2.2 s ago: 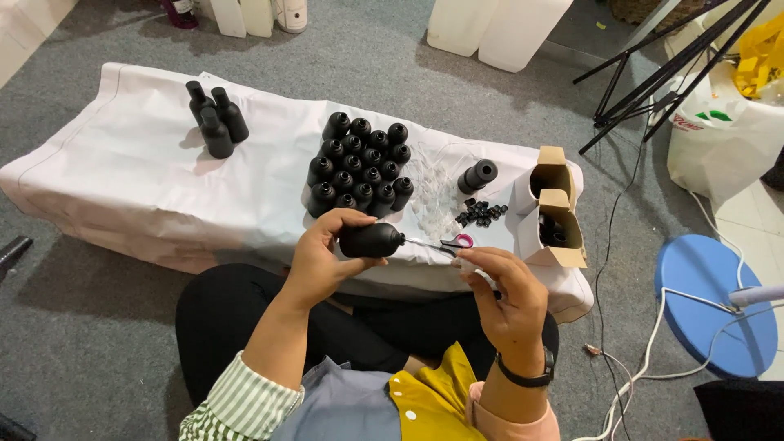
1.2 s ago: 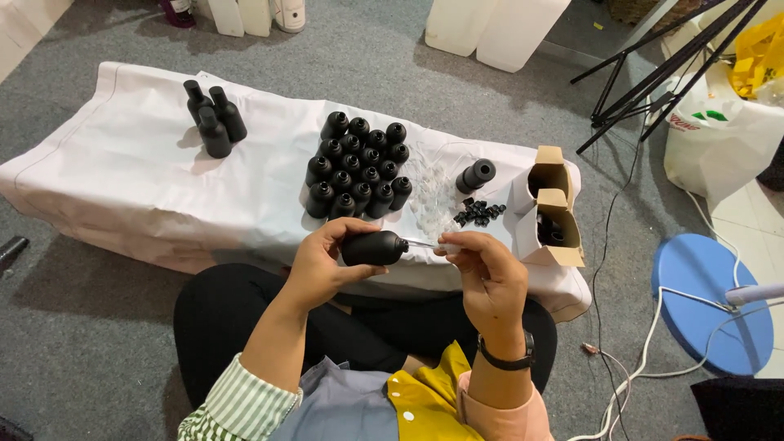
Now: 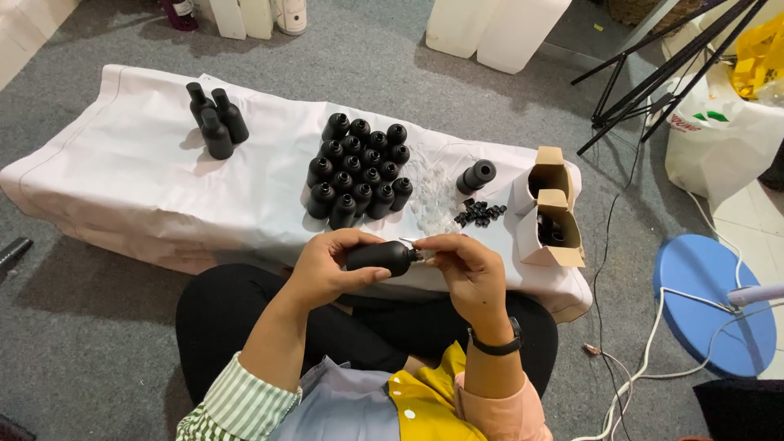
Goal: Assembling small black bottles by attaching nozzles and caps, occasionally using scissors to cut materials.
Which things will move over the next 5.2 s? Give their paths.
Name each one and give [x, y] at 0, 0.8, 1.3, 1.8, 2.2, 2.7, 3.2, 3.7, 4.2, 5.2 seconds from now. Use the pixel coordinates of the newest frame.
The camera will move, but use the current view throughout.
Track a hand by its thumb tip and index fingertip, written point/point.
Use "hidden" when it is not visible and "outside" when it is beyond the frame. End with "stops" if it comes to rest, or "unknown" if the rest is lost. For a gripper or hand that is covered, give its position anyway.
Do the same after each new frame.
small black bottle: [380, 258] [386, 262] [388, 268] [384, 271] [381, 271] [382, 266] [386, 260] [396, 261] [387, 258] [417, 254]
clear spray nozzle with tube: [425, 255] [426, 253] [426, 262] [420, 275] [418, 273] [419, 267] [423, 260] [423, 251] [424, 243] [434, 224]
left hand: [388, 278]/[387, 248] [389, 257]/[391, 258] [393, 252]/[391, 271] [390, 257]/[384, 274] [390, 251]/[382, 274] [392, 239]/[392, 262] [389, 232]/[394, 259] [397, 237]/[403, 258] [384, 227]/[394, 258] [384, 227]/[396, 253]
right hand: [431, 250]/[420, 243] [425, 252]/[418, 243] [427, 259]/[422, 253] [418, 280]/[416, 261] [418, 272]/[415, 264] [417, 265]/[415, 260] [426, 256]/[421, 250] [427, 237]/[432, 263] [431, 252]/[432, 217] [417, 255]/[434, 249]

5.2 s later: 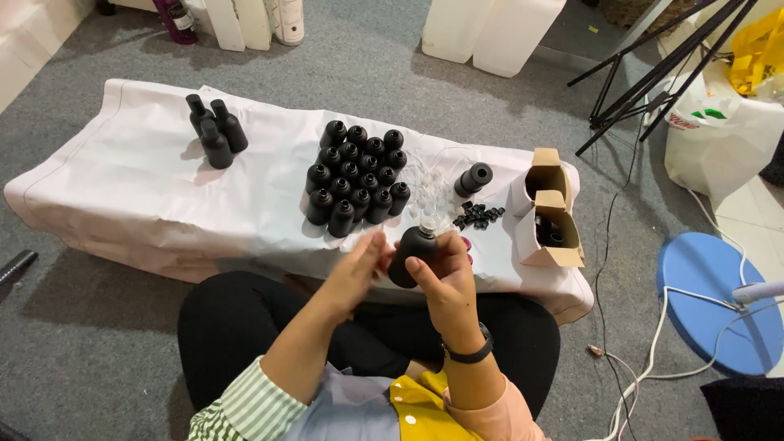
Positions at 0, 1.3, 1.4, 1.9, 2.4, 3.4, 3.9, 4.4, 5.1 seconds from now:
small black bottle: [412, 256] [416, 279] stops
clear spray nozzle with tube: [428, 227] [416, 242] [416, 240] [417, 236] [422, 240] stops
left hand: [379, 231]/[392, 256] [418, 239]/[423, 235] [415, 240]/[423, 238] [419, 239]/[416, 220] [425, 242]/[426, 229] [428, 242]/[430, 230] [431, 243]/[426, 231] [425, 233]/[427, 234] [421, 235]/[421, 222]
right hand: [412, 257]/[428, 251] [414, 276]/[433, 274] [419, 274]/[434, 273] [404, 275]/[440, 269] [421, 274]/[441, 270] [417, 275]/[440, 272] [416, 273]/[439, 270] [420, 272]/[440, 269] [422, 268]/[434, 270]

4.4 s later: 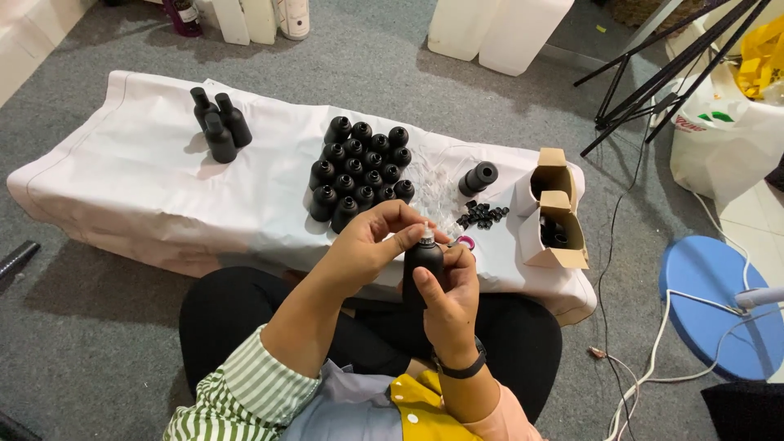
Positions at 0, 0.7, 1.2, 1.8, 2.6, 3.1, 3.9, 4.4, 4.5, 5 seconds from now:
small black bottle: [423, 269] [420, 271] [424, 258] [399, 246] [390, 272] [396, 279] [355, 240] [367, 241] [367, 241] [380, 236]
clear spray nozzle with tube: [428, 234] [427, 233] [438, 222] [424, 220] [414, 253] [417, 250] [353, 205] [371, 205] [372, 205] [382, 198]
left hand: [430, 231]/[431, 232] [425, 232]/[425, 219] [429, 232]/[439, 211] [420, 275]/[419, 212] [413, 259]/[415, 250] [408, 242]/[416, 252] [347, 208]/[357, 210] [358, 200]/[377, 214] [358, 198]/[377, 214] [373, 213]/[378, 209]
right hand: [423, 270]/[443, 267] [425, 266]/[437, 268] [439, 248]/[434, 258] [440, 232]/[436, 243] [419, 252]/[421, 245] [413, 254]/[424, 249] [544, 175]/[547, 180] [546, 180]/[543, 180] stops

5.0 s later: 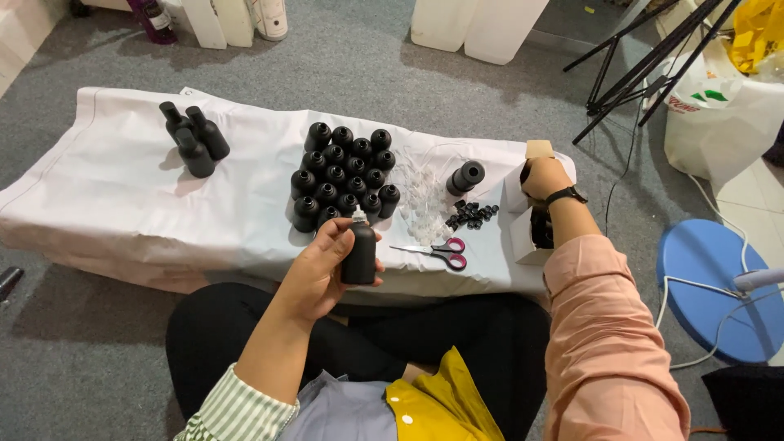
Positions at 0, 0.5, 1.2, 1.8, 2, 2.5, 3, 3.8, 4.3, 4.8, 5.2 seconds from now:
small black bottle: [359, 254] [343, 252] [351, 247] [362, 247] [366, 250] [375, 257] [376, 268] [363, 263] [363, 272] [365, 277] [357, 268]
clear spray nozzle with tube: [359, 214] [351, 214] [356, 213] [371, 212] [377, 214] [390, 223] [394, 234] [390, 241] [406, 262] [405, 264] [394, 258]
small black cap: hidden hidden [541, 163] [530, 155] [487, 190] [434, 241] [435, 240] [423, 242] [421, 248] [418, 255] [416, 260]
left hand: [349, 231]/[356, 225] [332, 226]/[352, 221] [350, 239]/[345, 218] [365, 237]/[364, 211] [371, 238]/[371, 210] [379, 246]/[382, 219] [381, 253]/[387, 226] [381, 271]/[379, 233] [390, 293]/[386, 249] [397, 298]/[398, 256] [386, 274]/[384, 246]
right hand: [531, 182]/[528, 178] [528, 182]/[529, 172] [538, 174]/[542, 161] [528, 163]/[517, 140] [504, 176]/[468, 157] [448, 232]/[424, 214] [447, 241]/[440, 226] [447, 239]/[434, 231] [402, 268]/[403, 253] [403, 265]/[403, 259] [433, 253]/[411, 243]

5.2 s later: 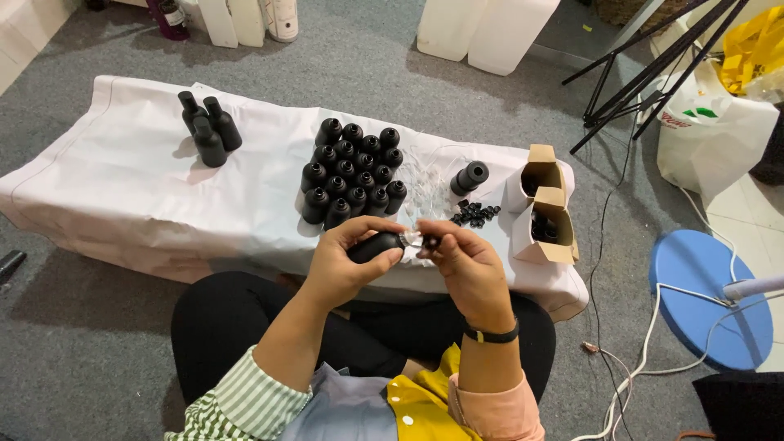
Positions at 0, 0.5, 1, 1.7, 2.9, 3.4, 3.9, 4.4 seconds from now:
small black bottle: [375, 247] [379, 247] [382, 250] [385, 253] [385, 268] [386, 266] [385, 253] [388, 252]
small black cap: [430, 243] [446, 239] [444, 240] [429, 245] [425, 249] [423, 247] [422, 242] [418, 239]
left hand: [402, 254]/[401, 228] [404, 252]/[405, 229] [410, 257]/[411, 231] [411, 266]/[409, 239] [404, 250]/[404, 243] [405, 250]/[404, 243] [410, 256]/[403, 237] [421, 265]/[412, 239]
right hand: [447, 235]/[425, 227] [454, 241]/[453, 225] [448, 243]/[456, 249] [437, 246]/[436, 238] [430, 241]/[429, 243] [431, 246]/[426, 239] [428, 238]/[423, 234] [423, 231]/[421, 233]

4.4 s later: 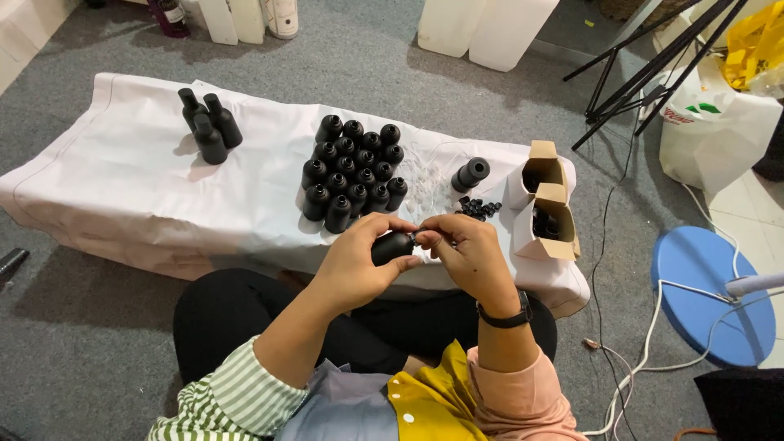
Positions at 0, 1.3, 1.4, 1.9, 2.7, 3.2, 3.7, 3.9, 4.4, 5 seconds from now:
small black bottle: [388, 249] [392, 255] [391, 256] [386, 258] [359, 241] [391, 227] [389, 232] [393, 233] [388, 232] [375, 238]
small black cap: [419, 236] [420, 221] [420, 223] [413, 227] [380, 209] [427, 220] [424, 227] [422, 231] hidden hidden
black cylindrical capping tool: [470, 174] [470, 174] [470, 174] [470, 174] [486, 160] [485, 211] [472, 218] [466, 220] [453, 224] [447, 233]
left hand: [421, 262]/[413, 236] [409, 215]/[403, 233] [410, 218]/[404, 235] [405, 228]/[405, 231] [374, 213]/[375, 212] [427, 233]/[415, 212] [423, 242]/[417, 222] [423, 245]/[416, 224] [415, 258]/[405, 223] [391, 262]/[378, 225]
right hand: [424, 228]/[422, 230] [427, 217]/[420, 209] [424, 218]/[418, 212] [417, 226]/[411, 216] [506, 156]/[512, 150] [526, 184]/[503, 192] [504, 191]/[496, 190] [494, 195]/[487, 193] [479, 201]/[473, 197] [456, 238]/[465, 208]

